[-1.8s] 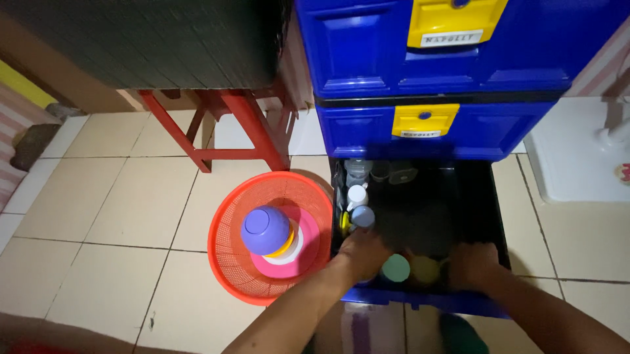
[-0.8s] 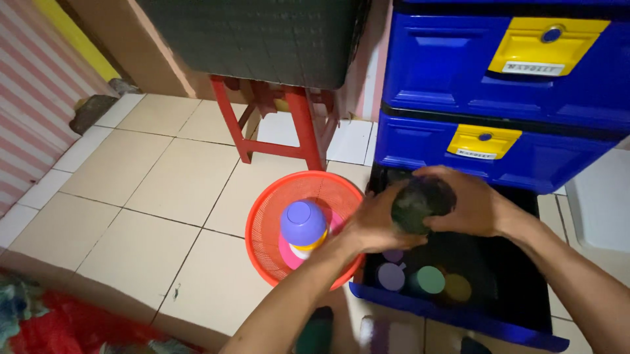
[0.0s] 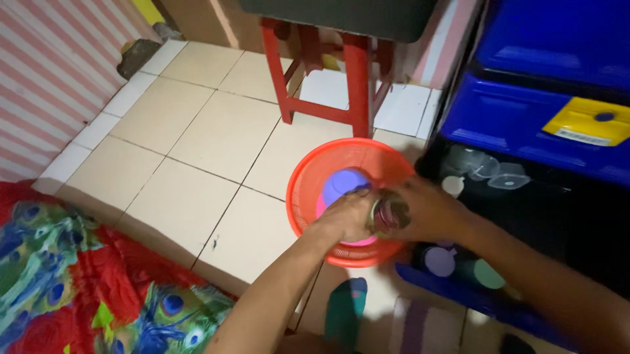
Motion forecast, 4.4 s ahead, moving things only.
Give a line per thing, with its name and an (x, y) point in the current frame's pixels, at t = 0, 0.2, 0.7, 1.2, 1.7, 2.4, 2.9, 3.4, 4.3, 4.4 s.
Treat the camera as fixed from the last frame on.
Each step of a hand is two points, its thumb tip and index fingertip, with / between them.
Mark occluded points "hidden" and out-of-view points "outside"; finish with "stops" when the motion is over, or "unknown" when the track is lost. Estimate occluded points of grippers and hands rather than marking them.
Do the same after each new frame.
clear bottle with green lid: (390, 214) (377, 227) (366, 232) (366, 237) (362, 240) (362, 241) (364, 242) (372, 234) stops
mint green bottle: (487, 273) (487, 273) (487, 273) (487, 273) (487, 273) (487, 273) (487, 273) (487, 273) (462, 271) (461, 274)
left hand: (374, 230)/(380, 194) (348, 208)/(356, 190) (337, 215)/(343, 189) (338, 222)/(343, 189) (346, 226)/(344, 188) (338, 220)/(342, 187) (348, 217)/(346, 186) (387, 211)/(393, 190) (458, 243)/(465, 237) (454, 242)/(460, 235)
right hand: (388, 236)/(384, 189) (380, 247)/(375, 208) (373, 255)/(362, 215) (371, 257)/(360, 221) (368, 259)/(355, 224) (372, 261)/(359, 223) (374, 262)/(361, 226) (396, 217)/(394, 212) (458, 284)/(464, 254) (460, 285)/(466, 264)

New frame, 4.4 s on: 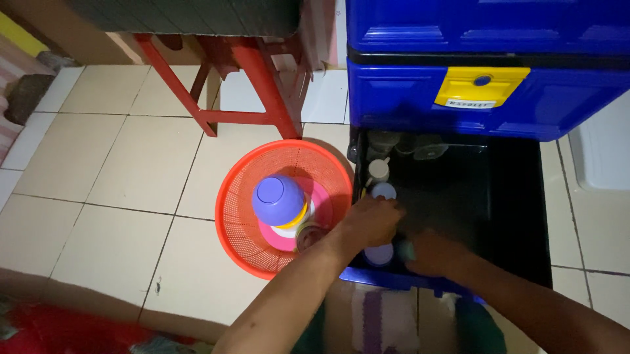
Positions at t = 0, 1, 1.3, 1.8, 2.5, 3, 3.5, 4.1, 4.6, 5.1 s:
mint green bottle: (408, 253) (408, 185) (361, 174) (298, 164) (316, 205) (320, 209) (321, 211) (322, 212) (324, 214) (331, 212)
left hand: (388, 228)/(394, 218) (414, 216)/(404, 167) (366, 195)/(356, 149) (298, 200)/(274, 153) (300, 208)/(287, 174) (306, 218)/(298, 198) (307, 247)/(313, 238) (306, 254)/(306, 235) (305, 244)/(309, 231) (340, 206)/(346, 192)
right hand: (407, 265)/(411, 242) (409, 201)/(417, 172) (358, 192)/(362, 154) (310, 182)/(309, 143) (329, 214)/(321, 194) (332, 216)/(324, 209) (335, 216)/(323, 204) (331, 218)/(320, 205) (328, 221)/(320, 201) (342, 199)/(335, 186)

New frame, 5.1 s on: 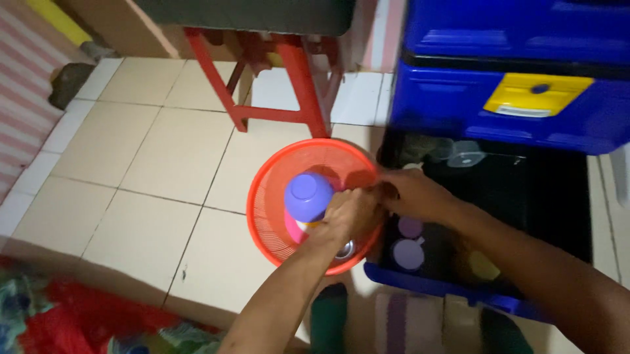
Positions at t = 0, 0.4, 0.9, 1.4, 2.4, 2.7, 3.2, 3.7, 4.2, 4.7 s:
orange bottle: (479, 263) (479, 263) (481, 258) (472, 251) (369, 199) (315, 220) (288, 253) (290, 241) (281, 248) (277, 230)
left hand: (379, 206)/(385, 193) (432, 226)/(429, 223) (439, 253)/(434, 248) (431, 248)/(432, 241) (371, 225)/(354, 179) (290, 201)/(280, 180) (278, 240)/(273, 229) (273, 245)/(275, 235) (268, 240)/(269, 226) (280, 250)/(283, 213)
right hand: (382, 200)/(375, 185) (445, 225)/(439, 209) (477, 262)/(480, 257) (471, 257)/(468, 241) (373, 221)/(356, 182) (320, 239)/(313, 223) (291, 271)/(287, 239) (291, 250)/(284, 241) (290, 248)/(273, 236) (292, 241)/(259, 232)

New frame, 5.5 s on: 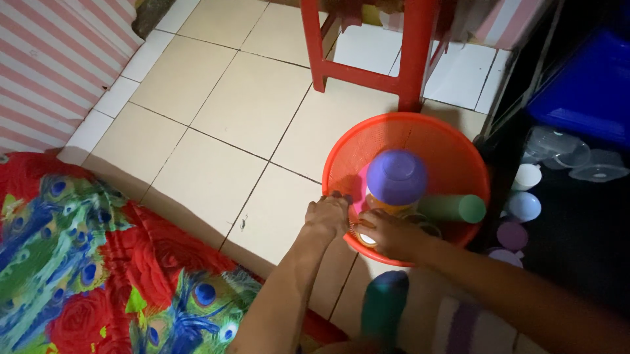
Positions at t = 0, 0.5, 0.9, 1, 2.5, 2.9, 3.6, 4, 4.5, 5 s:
orange bottle: (367, 232) (369, 231) (378, 233) (379, 233) (387, 231) (390, 229) (387, 227) (403, 236) stops
left hand: (343, 224)/(342, 205) (355, 234)/(360, 216) (359, 236)/(363, 220) (356, 236)/(365, 219) (376, 228)/(370, 217) (377, 233)/(370, 224) (371, 245)/(368, 231) (443, 212)/(430, 194) (522, 225)/(538, 209) (508, 238)/(516, 230)
right hand: (372, 247)/(352, 231) (376, 248)/(358, 233) (389, 231)/(378, 224) (402, 228)/(392, 217) (456, 227)/(441, 198) (457, 225)/(444, 198) (461, 225)/(446, 197) (474, 228)/(460, 197) (573, 235)/(572, 211) (568, 277)/(545, 249)

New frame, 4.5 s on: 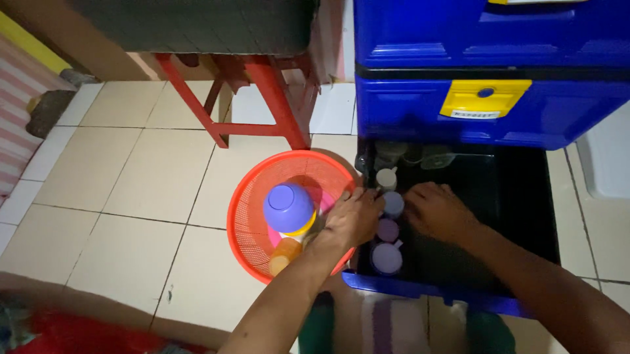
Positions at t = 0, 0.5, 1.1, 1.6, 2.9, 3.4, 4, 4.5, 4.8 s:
lavender bottle: (386, 258) (386, 258) (388, 257) (397, 259) (324, 196) (325, 201) (329, 206) (331, 203) (328, 195)
left hand: (370, 220)/(379, 204) (377, 233)/(384, 224) (372, 226)/(379, 219) (352, 221)/(356, 209) (286, 225)/(281, 198) (287, 226)/(281, 199) (288, 227)/(281, 199) (290, 225)/(283, 198) (309, 213)/(307, 195)
right hand: (409, 217)/(404, 199) (428, 251)/(410, 233) (395, 262)/(381, 257) (412, 269)/(390, 253) (337, 199)/(316, 194) (327, 201)/(320, 196) (324, 198)/(324, 195) (333, 200)/(326, 194) (339, 195)/(329, 186)

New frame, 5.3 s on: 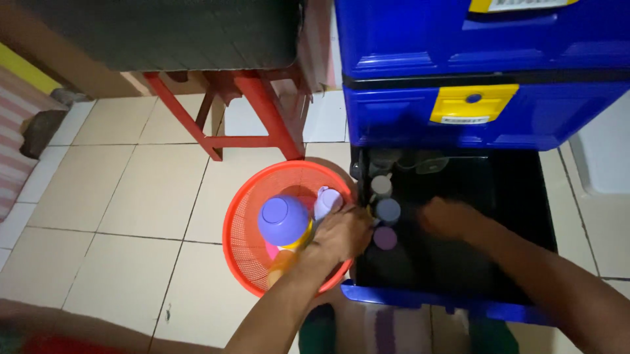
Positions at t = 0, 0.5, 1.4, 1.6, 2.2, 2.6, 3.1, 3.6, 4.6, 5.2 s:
dark purple bottle: (385, 237) (385, 235) (387, 233) (395, 221) (304, 174) (295, 182) (299, 186) (299, 182) (293, 182) (293, 182)
left hand: (363, 232)/(363, 224) (363, 248)/(363, 240) (341, 220)/(343, 208) (320, 212)/(319, 195) (281, 235)/(279, 205) (282, 238)/(278, 209) (281, 235)/(276, 210) (280, 236)/(276, 209) (293, 219)/(282, 194) (305, 208)/(298, 192)
right hand: (417, 222)/(417, 215) (413, 243)/(390, 229) (393, 242)/(382, 228) (402, 225)/(390, 202) (318, 183)/(307, 161) (305, 190)/(294, 177) (309, 199)/(297, 186) (313, 193)/(297, 181) (399, 203)/(389, 193) (387, 209)/(385, 212)

